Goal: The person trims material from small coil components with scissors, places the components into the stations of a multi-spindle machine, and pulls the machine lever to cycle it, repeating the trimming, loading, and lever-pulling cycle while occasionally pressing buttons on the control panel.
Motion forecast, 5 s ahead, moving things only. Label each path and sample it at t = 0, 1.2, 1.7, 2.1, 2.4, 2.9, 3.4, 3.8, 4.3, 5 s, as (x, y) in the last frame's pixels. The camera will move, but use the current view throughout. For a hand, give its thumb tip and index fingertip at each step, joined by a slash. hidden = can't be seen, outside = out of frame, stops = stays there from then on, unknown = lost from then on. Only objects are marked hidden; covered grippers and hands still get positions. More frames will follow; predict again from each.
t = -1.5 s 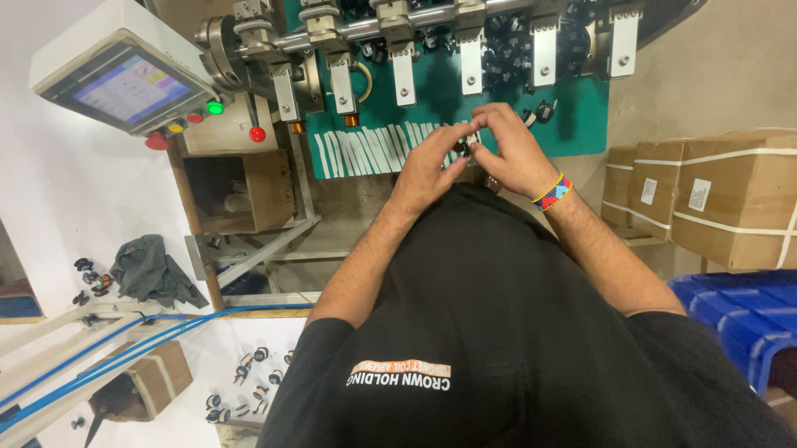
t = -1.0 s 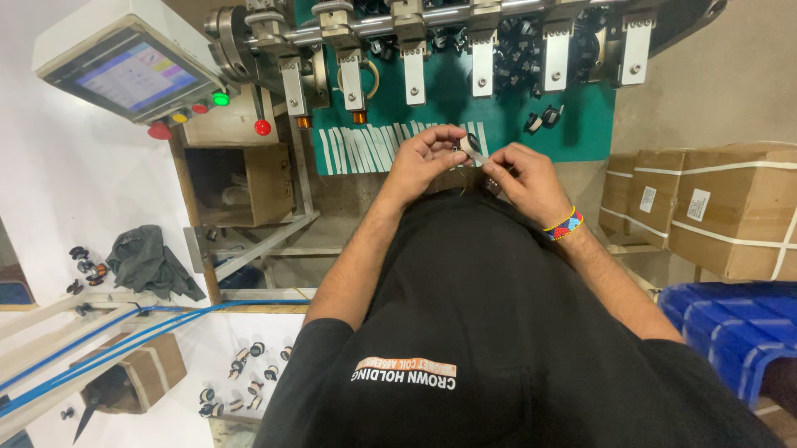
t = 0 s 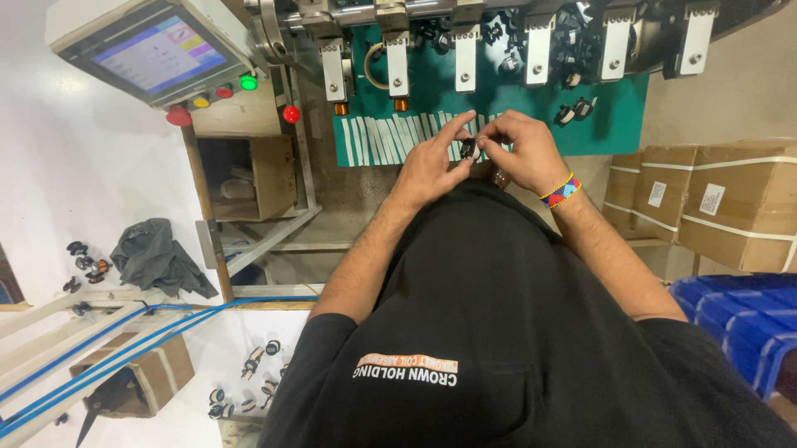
small copper coil on black bobbin: (470, 148) (536, 145) (548, 126) (557, 112) stops
small copper coil on black bobbin: (401, 105) (401, 105) (401, 105) (401, 105) (401, 106) (475, 140) (517, 163) (520, 125) (441, 153) (478, 137)
white tape strip: (512, 131) (512, 131) (512, 131) (512, 131) (512, 131) (512, 131) (512, 131) (512, 131) (512, 131) (483, 160)
left hand: (470, 163)/(468, 109) (486, 128)/(478, 130) (403, 70)/(396, 64) (369, 113)/(366, 115) (415, 137)/(414, 134) (467, 158)/(474, 129) (501, 168)/(509, 145) (503, 139)/(497, 114) (440, 166)/(432, 142) (476, 152)/(473, 121)
right hand: (483, 143)/(483, 137) (535, 155)/(541, 138) (534, 127)/(540, 108) (438, 127)/(433, 112) (409, 102)/(404, 122) (481, 117)/(487, 155) (530, 145)/(526, 145) (506, 161)/(502, 170) (512, 119)/(513, 99) (495, 160)/(495, 144)

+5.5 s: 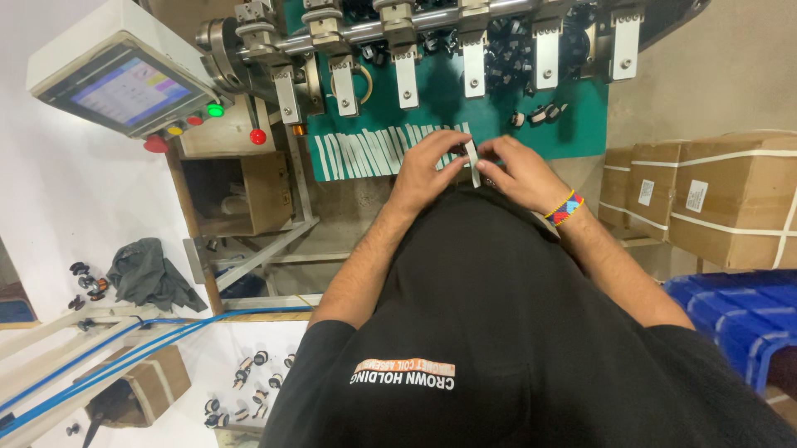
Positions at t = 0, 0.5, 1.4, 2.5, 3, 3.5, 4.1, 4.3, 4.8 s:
small copper coil on black bobbin: (458, 148) (451, 153) (419, 165) (522, 117) (526, 126) stops
small copper coil on black bobbin: (299, 129) (299, 129) (299, 129) (299, 129) (299, 129) (299, 129) (324, 176) (339, 174) (403, 176)
white tape strip: (472, 157) (451, 159) (426, 164) hidden hidden hidden hidden hidden hidden
left hand: (464, 161)/(467, 135) (435, 153)/(452, 142) (423, 176)/(410, 134) (286, 96)/(280, 89) (296, 117)/(282, 105) (291, 132)/(294, 133) (331, 195)/(323, 170) (345, 183)/(345, 163) (401, 178)/(408, 160)
right hand: (480, 167)/(480, 155) (465, 150)/(467, 143) (427, 157)/(429, 152) (493, 137)/(500, 127) (385, 168)/(388, 158) (343, 155)/(346, 144) (346, 153)/(359, 181) (360, 150)/(373, 183) (418, 161)/(420, 163)

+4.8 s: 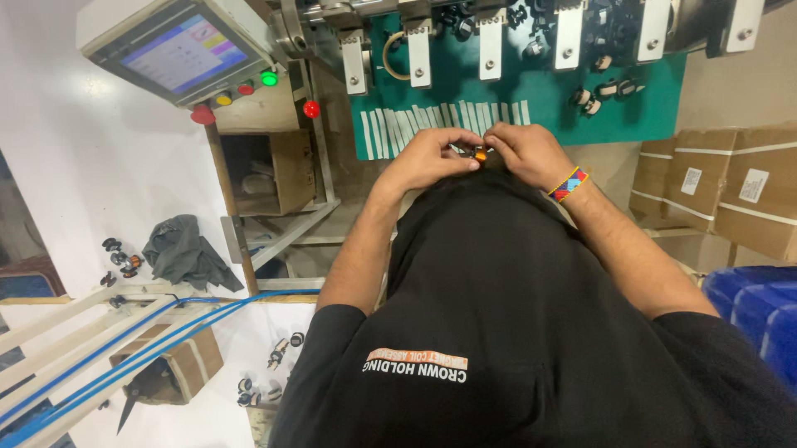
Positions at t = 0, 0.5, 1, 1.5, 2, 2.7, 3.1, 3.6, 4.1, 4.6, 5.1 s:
small copper coil on black bobbin: (477, 154) (512, 121) (474, 139) (463, 144) (475, 127) (510, 111) (520, 110) (492, 131) (499, 145) (581, 113) (576, 111)
white tape strip: (526, 115) (526, 115) (526, 115) (527, 124) (485, 140) (519, 109) (519, 115) (497, 132) hidden hidden hidden
left hand: (468, 157)/(475, 137) (508, 134)/(501, 110) (474, 152)/(463, 131) (464, 154)/(458, 133) (479, 143)/(477, 109) (510, 114)/(510, 91) (502, 117)/(518, 100) (491, 149)/(485, 97) (501, 142)/(490, 120) (543, 107)/(541, 57) (572, 68)/(581, 6)
right hand: (489, 139)/(488, 141) (511, 158)/(509, 167) (529, 110)/(528, 85) (521, 110)/(521, 107) (488, 133)/(490, 113) (535, 122)/(537, 125) (539, 108)/(539, 105) (504, 120)/(502, 112) (501, 156)/(502, 136) (578, 112)/(590, 110) (622, 196)/(622, 196)

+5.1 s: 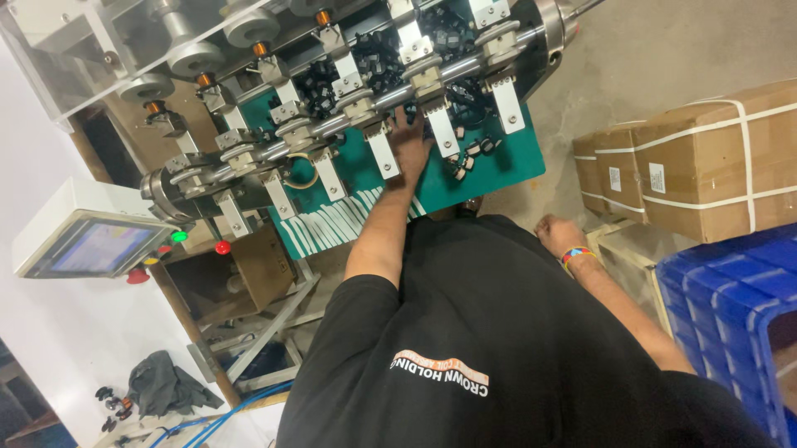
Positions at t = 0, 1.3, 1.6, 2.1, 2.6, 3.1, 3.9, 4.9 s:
empty black plastic bobbin: hidden hidden hidden hidden hidden hidden (415, 191) (517, 141)
empty black plastic bobbin: hidden hidden hidden hidden (403, 175) (405, 244) (389, 217) (455, 200)
empty black plastic bobbin: hidden hidden hidden hidden hidden (412, 238) (390, 222) (460, 212)
empty black plastic bobbin: hidden hidden hidden hidden hidden (410, 253) (390, 228) (457, 223)
empty black plastic bobbin: hidden hidden hidden hidden hidden (404, 272) (388, 245) (453, 235)
empty black plastic bobbin: hidden hidden hidden hidden hidden (407, 263) (388, 249) (450, 242)
left hand: (438, 140)/(421, 96) (428, 152)/(404, 118) (426, 145)/(400, 110) (422, 128)/(413, 107) (401, 136)/(400, 138) (384, 228)/(409, 223) (379, 206)/(386, 201) (459, 198)/(465, 190)
right hand: (532, 227)/(535, 225) (544, 251)/(547, 245) (545, 250)/(549, 244) (540, 247)/(545, 240) (537, 221)/(539, 216) (429, 149)/(425, 134) (421, 193)/(417, 177) (512, 144)/(508, 140)

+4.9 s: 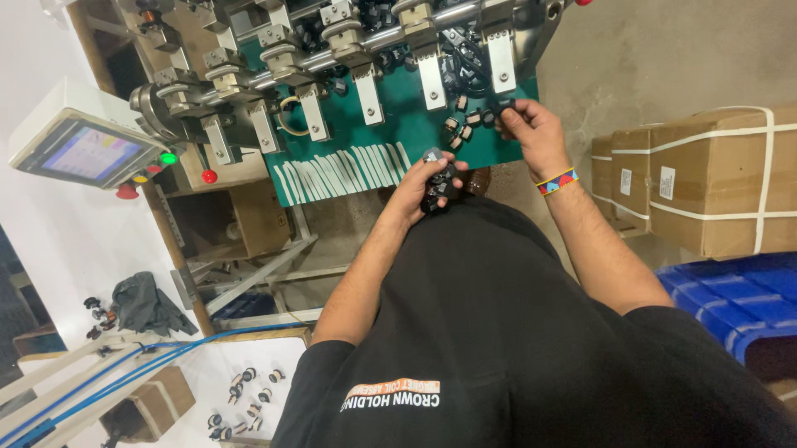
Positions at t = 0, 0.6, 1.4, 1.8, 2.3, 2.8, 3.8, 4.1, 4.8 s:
empty black plastic bobbin: (435, 159) (439, 175) (433, 169) (445, 117) stops
empty black plastic bobbin: (442, 177) (437, 180) (421, 184) (407, 166) (396, 164) (387, 163) (375, 161) (380, 156) (382, 135)
empty black plastic bobbin: (437, 187) (435, 186) (420, 193) (407, 175) (396, 172) (381, 165) (349, 168) (348, 166) (335, 180)
empty black plastic bobbin: (431, 199) (421, 201) (408, 203) (398, 194) (387, 184) (375, 174) (340, 177) (338, 173) hidden
left hand: (443, 161)/(451, 155) (453, 180)/(450, 173) (420, 143)/(453, 169) (425, 166)/(429, 151) (417, 170)/(417, 151) (410, 169)/(402, 152) (378, 168)/(376, 158) (378, 167)/(375, 153) (359, 180)/(365, 174)
right hand: (506, 113)/(504, 110) (512, 104)/(506, 105) (447, 176)/(440, 161) (453, 126)/(453, 121) (454, 117)/(453, 116) (458, 112)/(446, 119) (393, 170)/(392, 161) (400, 159)/(401, 152) (407, 136)/(408, 134)

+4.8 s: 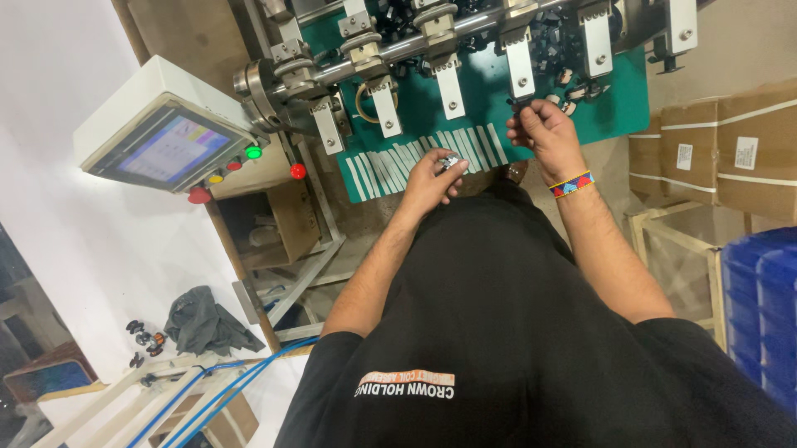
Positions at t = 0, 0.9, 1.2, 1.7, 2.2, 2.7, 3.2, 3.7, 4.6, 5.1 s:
empty black plastic bobbin: (448, 163) (459, 130) stops
empty black plastic bobbin: hidden (421, 188) (414, 179) (412, 158) (400, 145) stops
empty black plastic bobbin: hidden (414, 208) (403, 211) (388, 205) (380, 183) (362, 186) (344, 162) (339, 157) stops
left hand: (463, 163)/(459, 158) (433, 169)/(440, 165) (418, 175)/(420, 167) (392, 153)/(411, 155) (392, 182)/(395, 169) (356, 172)/(368, 162) (335, 190)/(351, 189) (368, 222)/(366, 226) (422, 205)/(419, 210) (456, 251)/(450, 257)
right hand: (527, 110)/(519, 110) (465, 138)/(464, 133) (463, 127)/(462, 128) (425, 164)/(421, 159) (414, 141)/(412, 143) (376, 189)/(374, 178) (361, 162)/(360, 159) (438, 158)/(445, 135) (530, 117)/(544, 80) (537, 119)/(542, 91)

